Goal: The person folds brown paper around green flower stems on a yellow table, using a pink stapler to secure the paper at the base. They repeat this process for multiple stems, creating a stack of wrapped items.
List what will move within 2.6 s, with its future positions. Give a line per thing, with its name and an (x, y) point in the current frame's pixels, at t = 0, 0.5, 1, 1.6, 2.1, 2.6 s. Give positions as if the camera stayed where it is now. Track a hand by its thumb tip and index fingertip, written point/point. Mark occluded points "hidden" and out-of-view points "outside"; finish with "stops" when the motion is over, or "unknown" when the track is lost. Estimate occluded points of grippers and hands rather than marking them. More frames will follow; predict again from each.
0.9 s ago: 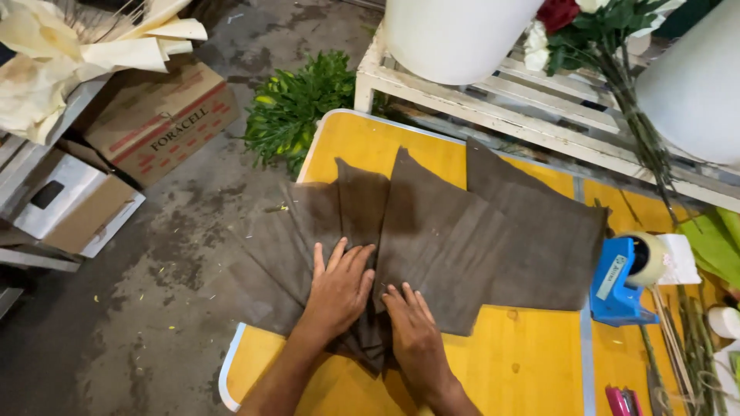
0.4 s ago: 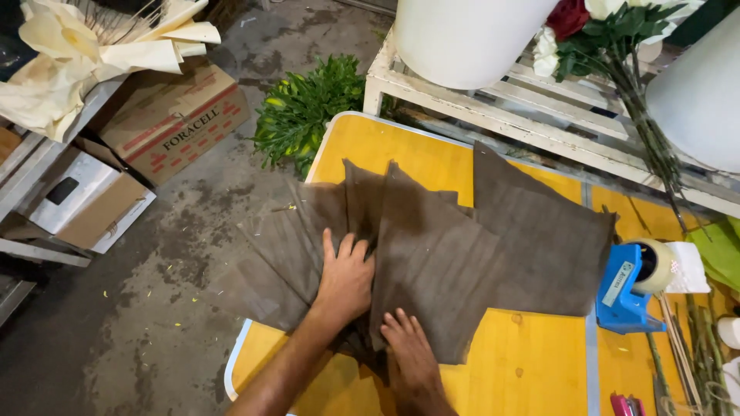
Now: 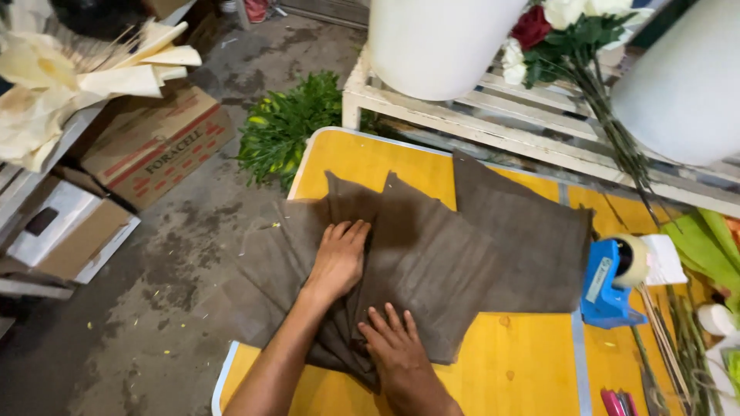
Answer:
folded brown paper sheet: (523, 240) (523, 240) (523, 240) (527, 233) (542, 239) (480, 260)
left hand: (362, 247)/(368, 224) (377, 266)/(377, 234) (379, 291)/(379, 243) stops
right hand: (371, 349)/(360, 325) (382, 353)/(379, 326) (391, 331)/(395, 300) (505, 297)/(504, 293) (585, 299)/(584, 285) (454, 329)/(450, 309)

